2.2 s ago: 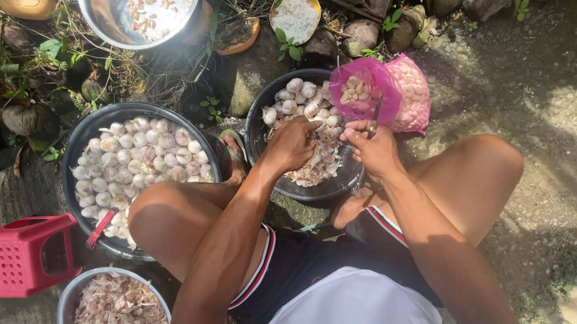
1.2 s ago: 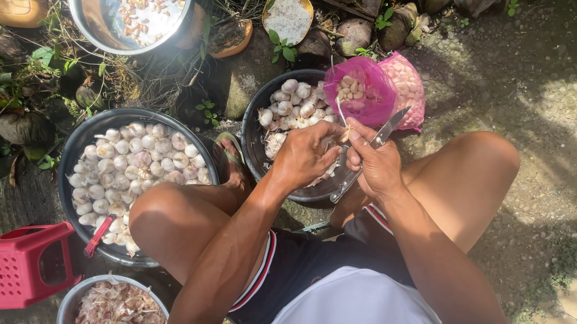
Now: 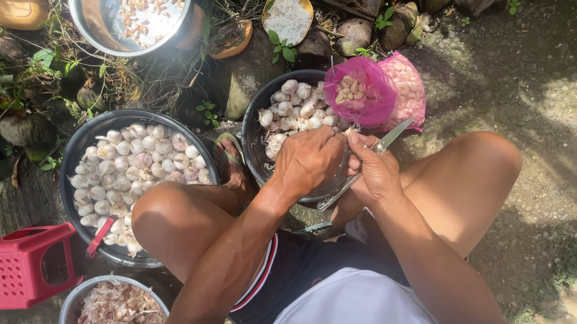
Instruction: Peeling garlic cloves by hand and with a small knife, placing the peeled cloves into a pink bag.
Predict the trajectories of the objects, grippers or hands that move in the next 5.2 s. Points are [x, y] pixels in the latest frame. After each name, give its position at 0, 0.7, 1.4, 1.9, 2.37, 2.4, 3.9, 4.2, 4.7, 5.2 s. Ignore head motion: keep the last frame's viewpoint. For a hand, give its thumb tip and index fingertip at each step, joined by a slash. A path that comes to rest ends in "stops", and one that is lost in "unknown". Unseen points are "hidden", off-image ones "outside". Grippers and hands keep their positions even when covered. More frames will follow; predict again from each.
small metal knife: [371, 158] [373, 157] [376, 161] [372, 158] [373, 159] [373, 158] [370, 137] [361, 131] [347, 141] [352, 143]
small garlic clove: [350, 133] [339, 143] [339, 147] [342, 144] [349, 144] [349, 143] [345, 131] hidden hidden hidden
left hand: [340, 142]/[340, 142] [318, 123]/[329, 125] [328, 145]/[328, 148] [331, 147]/[330, 151] [310, 150]/[306, 152] [307, 150]/[304, 151] [293, 144]/[294, 149] [302, 146]/[289, 134] [309, 124]/[317, 117] [292, 110]/[296, 127]
right hand: [352, 134]/[357, 140] [341, 148]/[348, 140] [339, 153]/[343, 147] [345, 147]/[347, 140] [356, 145]/[353, 133] [355, 146]/[353, 133] [350, 135]/[352, 128] [341, 125]/[342, 116] [318, 137]/[327, 131] [327, 132]/[331, 129]

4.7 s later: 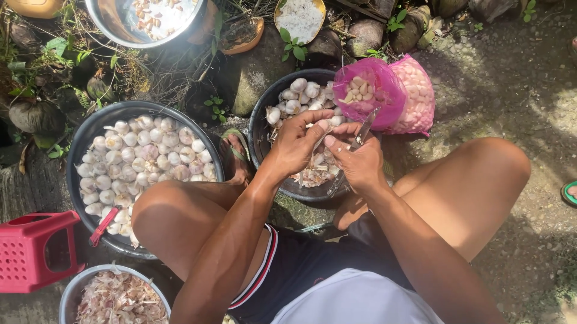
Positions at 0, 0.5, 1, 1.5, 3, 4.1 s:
small metal knife: [358, 142] [363, 144] [369, 146] [370, 153] [350, 150] [363, 156]
garlic clove: [324, 129] [327, 134] [332, 135] [331, 133] [334, 126] [355, 137]
left hand: [320, 123]/[329, 116] [305, 108]/[307, 125] [307, 127]/[313, 125] [333, 139]/[333, 129] [330, 128]/[340, 122] [355, 144]/[361, 119]
right hand: [329, 137]/[338, 131] [338, 132]/[342, 129] [342, 137]/[346, 133] [345, 148]/[344, 136] [352, 149]/[347, 122] [362, 149]/[362, 134]

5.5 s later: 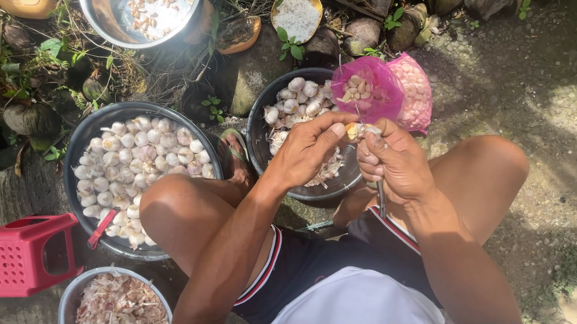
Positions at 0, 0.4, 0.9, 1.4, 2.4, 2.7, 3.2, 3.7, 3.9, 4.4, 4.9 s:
small metal knife: [375, 162] [376, 159] [381, 146] [379, 150] [385, 155] [378, 153] [384, 151] [393, 154] [395, 157] [383, 121] [361, 158]
garlic clove: [352, 131] [345, 143] [346, 141] [349, 142] [350, 143] [355, 140] [356, 136] [363, 141] [365, 140] hidden hidden
left hand: [339, 126]/[357, 120] [335, 150]/[347, 125] [350, 152]/[353, 130] [335, 136]/[350, 126] [343, 132]/[342, 145] [346, 130]/[342, 141] [337, 125]/[335, 134] [346, 138]/[356, 137] [318, 127]/[323, 129] [311, 154]/[313, 141] [334, 157]/[342, 130]
right hand: [370, 130]/[372, 135] [376, 128]/[373, 136] [350, 141]/[356, 123] [355, 144]/[358, 113] [354, 152]/[369, 120] [353, 139]/[357, 132] [362, 143]/[369, 130] [363, 148]/[368, 135] [369, 144]/[372, 133] [369, 109]/[372, 99] [341, 142]/[341, 134]

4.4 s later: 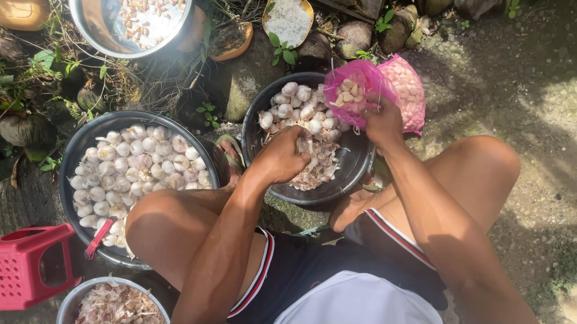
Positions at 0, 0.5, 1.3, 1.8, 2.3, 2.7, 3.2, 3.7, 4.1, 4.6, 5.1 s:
small metal knife: [376, 121] [355, 160] [364, 161] [372, 160] [381, 165] [379, 163] [376, 163] [376, 161] [375, 164] [372, 170] [348, 151]
garlic clove: hidden [337, 139] [342, 141] [348, 141] [350, 152] [352, 140] [349, 143] [345, 145] [347, 146] [348, 155] hidden
left hand: [305, 157]/[307, 144] [328, 160]/[334, 133] [330, 145]/[329, 137] [334, 143]/[328, 146] [315, 132]/[317, 131] [340, 148]/[337, 151] [336, 145]/[332, 145] [340, 135]/[337, 147] [338, 140]/[340, 150] [302, 144]/[299, 149] [279, 95]/[297, 114]
right hand: [362, 110]/[365, 100] [334, 144]/[335, 137] [351, 143]/[350, 134] [350, 144]/[359, 138] [359, 158]/[359, 141] [364, 150]/[360, 133] [353, 151]/[354, 138] [347, 159]/[356, 144] [347, 151]/[351, 141] [355, 162]/[351, 147] [324, 147]/[329, 139]

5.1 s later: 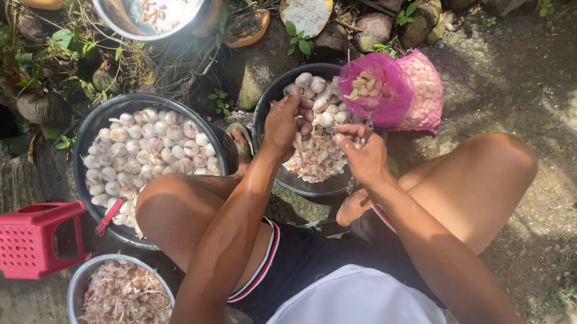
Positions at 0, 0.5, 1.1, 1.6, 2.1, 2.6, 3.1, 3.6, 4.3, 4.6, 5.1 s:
small metal knife: [361, 146] [380, 161] [364, 153] [365, 159] [367, 167] [373, 168] [380, 165] [381, 169] [379, 170] [378, 166] [382, 169]
blemished garlic clove: [298, 137] [347, 137] [343, 124] [348, 133] [354, 138] [360, 140] [367, 145] [368, 144] [368, 147] [368, 145] [372, 147]
left hand: [291, 85]/[309, 105] [338, 99]/[344, 107] [353, 133]/[355, 107] [351, 143]/[352, 121] [353, 149]/[354, 128] [358, 152]/[356, 133] [374, 161]/[371, 140] [366, 145]/[373, 123] [368, 150]/[365, 140] [369, 147]/[366, 138] [365, 140]/[368, 136]
right hand: [336, 141]/[341, 132] [352, 139]/[355, 137] [387, 148]/[361, 126] [365, 169]/[361, 135] [371, 172]/[367, 142] [376, 181]/[379, 143] [383, 171]/[383, 155] [384, 180]/[379, 131] [386, 180]/[381, 146] [380, 172]/[378, 145] [390, 175]/[383, 145]

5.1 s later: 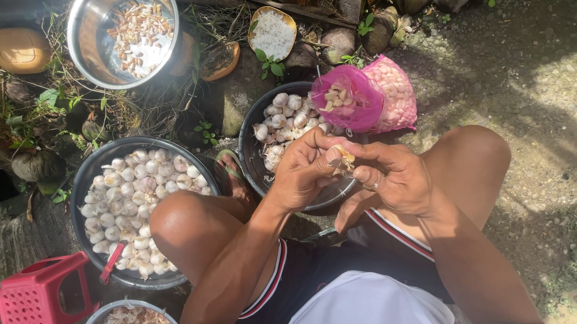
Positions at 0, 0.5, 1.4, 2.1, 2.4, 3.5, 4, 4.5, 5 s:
small metal knife: [355, 174] [352, 167] [349, 157] [348, 165] [359, 174] [357, 167] [350, 165] stops
blemished garlic clove: [343, 156] [343, 152] [345, 149] [328, 152] [333, 138] [328, 140] [320, 155] [324, 148] [325, 142]
left hand: [336, 150]/[339, 147] [340, 155]/[341, 148] [339, 152]/[335, 147] [321, 141]/[320, 138] [339, 148]/[327, 122] [330, 151]/[321, 137] [312, 143]/[316, 137] [317, 164]/[323, 157] [319, 152]/[314, 152]
right hand: [364, 178]/[351, 153] [344, 166]/[341, 146] [347, 161]/[344, 155] [347, 160]/[336, 145] [352, 149]/[343, 137] [336, 140]/[335, 147] [325, 151]/[327, 153] [333, 152]/[335, 149] [332, 144]/[337, 152]

